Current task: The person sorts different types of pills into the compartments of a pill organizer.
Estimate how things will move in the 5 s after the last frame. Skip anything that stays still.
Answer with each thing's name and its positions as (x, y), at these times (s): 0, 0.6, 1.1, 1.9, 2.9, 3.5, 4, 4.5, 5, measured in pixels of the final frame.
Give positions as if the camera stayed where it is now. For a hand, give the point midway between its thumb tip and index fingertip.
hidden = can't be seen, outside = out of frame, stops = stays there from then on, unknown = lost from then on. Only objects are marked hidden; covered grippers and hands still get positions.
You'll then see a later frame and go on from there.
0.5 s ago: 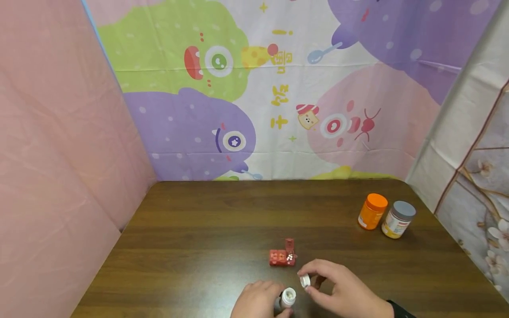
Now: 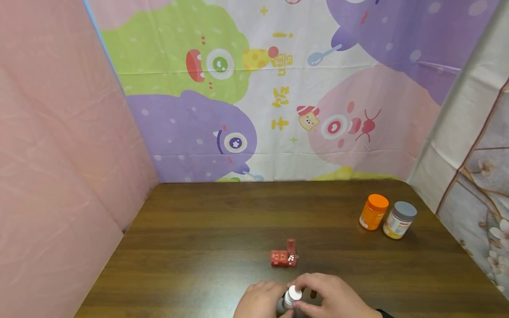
small white pill bottle: (289, 299) (286, 303) (287, 308) (288, 310) (288, 310) (288, 309) (289, 308) (321, 280) (400, 253)
white bottle cap: (295, 292) (292, 296) (290, 304) (289, 306) (289, 306) (290, 306) (291, 304) (325, 273) (404, 246)
left hand: (287, 295) (287, 298) (286, 302) (286, 305) (287, 305) (282, 306) (286, 304) (280, 289) (264, 279)
right hand: (289, 291) (287, 297) (284, 303) (282, 302) (286, 301) (287, 301) (285, 302) (319, 271) (393, 246)

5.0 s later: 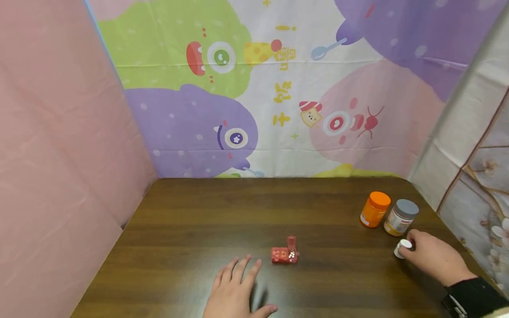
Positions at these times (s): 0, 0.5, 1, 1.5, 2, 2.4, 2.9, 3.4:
small white pill bottle: (402, 251) (418, 231) stops
white bottle cap: (406, 245) (422, 226) stops
left hand: (265, 276) (263, 277) (267, 275) (278, 255) stops
right hand: (394, 244) (412, 226) (415, 239) (315, 237) (287, 239) (287, 241) (289, 252) unknown

